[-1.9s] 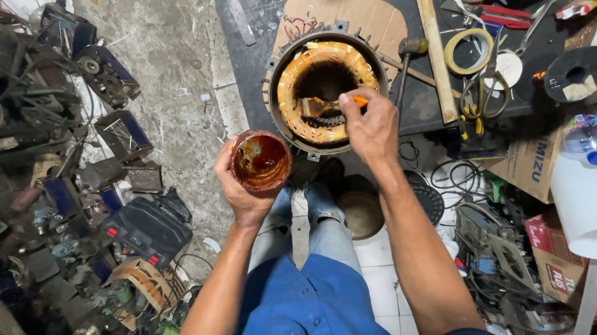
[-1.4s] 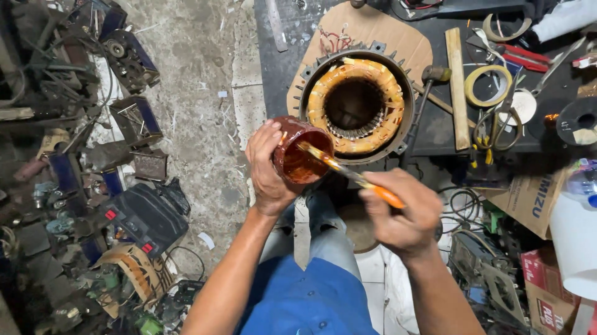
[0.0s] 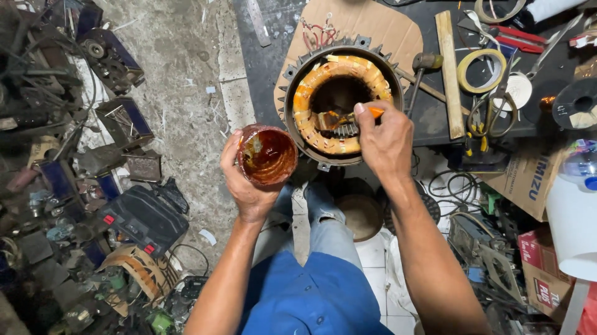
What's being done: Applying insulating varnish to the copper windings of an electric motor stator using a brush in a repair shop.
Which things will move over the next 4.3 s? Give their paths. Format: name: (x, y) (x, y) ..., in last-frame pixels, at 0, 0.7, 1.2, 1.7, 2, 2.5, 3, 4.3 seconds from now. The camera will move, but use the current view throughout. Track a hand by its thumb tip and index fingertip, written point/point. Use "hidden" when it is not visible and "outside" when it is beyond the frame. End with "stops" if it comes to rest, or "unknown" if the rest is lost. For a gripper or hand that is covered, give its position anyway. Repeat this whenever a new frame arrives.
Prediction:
reddish-brown varnish can: (267, 156) (267, 156) (269, 154) (271, 145) (272, 150) (242, 136) (240, 148) (259, 150)
orange-handled paintbrush: (347, 117) (348, 107) (357, 118) (312, 174) (284, 163) (354, 130) (327, 107) (313, 177)
left hand: (294, 165)/(237, 142) (294, 166)/(240, 142) (296, 164)/(241, 140) (296, 169)/(250, 125) (290, 172)/(262, 133) (269, 148)/(220, 121) (268, 155)/(215, 139) (284, 155)/(233, 140)
right hand: (363, 105)/(361, 110) (363, 94)/(361, 96) (360, 108)/(361, 110) (319, 198)/(325, 186) (286, 163)/(287, 154) (382, 128)/(374, 133) (348, 102)/(345, 99) (333, 199)/(331, 184)

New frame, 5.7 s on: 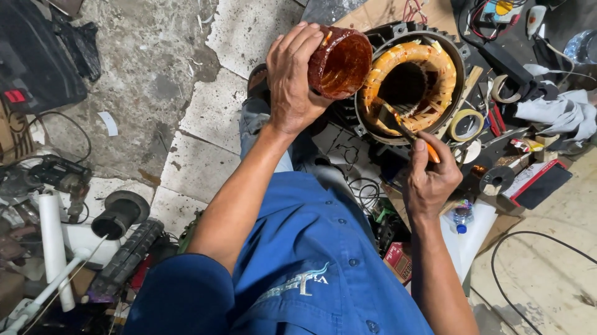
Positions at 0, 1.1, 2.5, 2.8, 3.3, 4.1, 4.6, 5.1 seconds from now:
reddish-brown varnish can: (337, 63) (330, 69) (365, 101) (367, 95) (337, 73) (344, 84) (366, 97) (373, 120)
orange-handled paintbrush: (406, 131) (373, 137) (380, 133) (395, 127) (413, 148) (437, 166) (456, 165) (395, 145)
left hand: (356, 85)/(318, 36) (349, 89)/(310, 44) (373, 129)/(356, 78) (375, 126)/(359, 70) (356, 98)/(319, 47) (357, 104)/(328, 58) (376, 116)/(360, 70) (370, 143)/(370, 106)
right hand: (420, 142)/(420, 134) (372, 138)/(377, 131) (373, 147)/(386, 132) (415, 130)/(404, 123) (427, 157)/(423, 148) (439, 183)/(446, 176) (464, 188)/(468, 175) (386, 152)/(389, 138)

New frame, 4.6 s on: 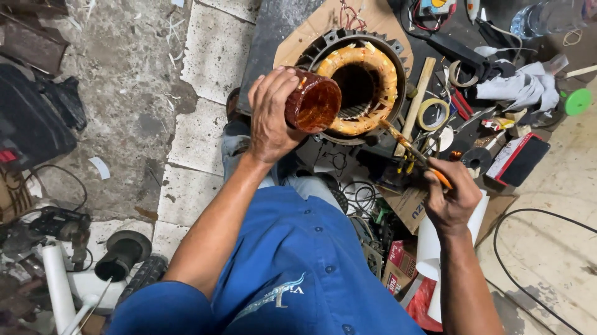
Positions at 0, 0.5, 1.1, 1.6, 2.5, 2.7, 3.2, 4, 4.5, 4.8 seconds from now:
reddish-brown varnish can: (311, 102) (323, 123) (291, 91) (288, 78) (300, 31) (300, 20) (304, 12) (347, 17) (373, 39) (355, 22)
orange-handled paintbrush: (416, 154) (342, 143) (389, 104) (403, 61) (405, 32) (403, 23) (422, 35) (456, 91) (388, 58) (423, 84)
left hand: (325, 119)/(297, 79) (325, 145)/(316, 110) (309, 111)/(275, 71) (312, 99)/(267, 57) (314, 53)/outside (314, 44)/outside (318, 37)/outside (355, 47)/outside (368, 52)/(385, 9) (362, 66)/outside
right hand: (427, 174)/(429, 161) (335, 151)/(335, 137) (428, 108)/(413, 105) (422, 55)/(416, 55) (418, 32)/(424, 33) (413, 28)/(419, 22) (434, 39)/(438, 31) (486, 103)/(480, 99) (392, 56)/(389, 45) (461, 92)/(446, 89)

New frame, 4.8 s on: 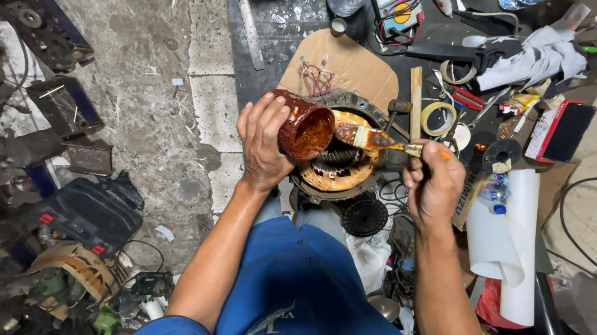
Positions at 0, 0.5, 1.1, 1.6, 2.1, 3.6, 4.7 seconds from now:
reddish-brown varnish can: (302, 127) (297, 123) (311, 126) (320, 129) (347, 147) (351, 159) (367, 184)
orange-handled paintbrush: (392, 144) (413, 142) (421, 150) (416, 180) (400, 193) (412, 186) (376, 220)
left hand: (323, 157)/(289, 109) (312, 139)/(276, 106) (328, 145)/(293, 107) (336, 146)/(301, 107) (359, 165)/(336, 127) (365, 177)/(337, 139) (358, 189)/(376, 172)
right hand: (430, 146)/(415, 142) (438, 140)/(435, 141) (438, 153)/(433, 147) (436, 185)/(429, 179) (410, 218)/(415, 205) (422, 192)/(419, 185) (370, 213)/(380, 204)

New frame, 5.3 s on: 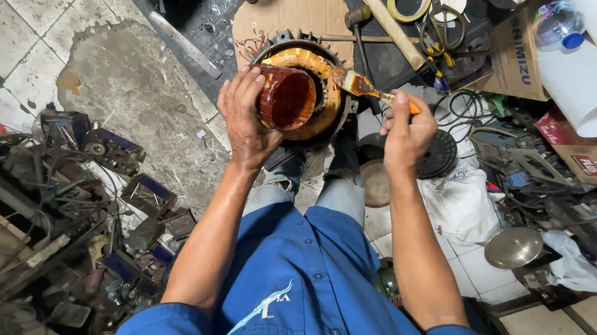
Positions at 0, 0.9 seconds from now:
reddish-brown varnish can: (285, 98) (265, 110)
orange-handled paintbrush: (378, 93) (362, 147)
left hand: (286, 106)/(262, 75) (290, 132)/(241, 88)
right hand: (403, 96)/(393, 96) (372, 153)/(371, 148)

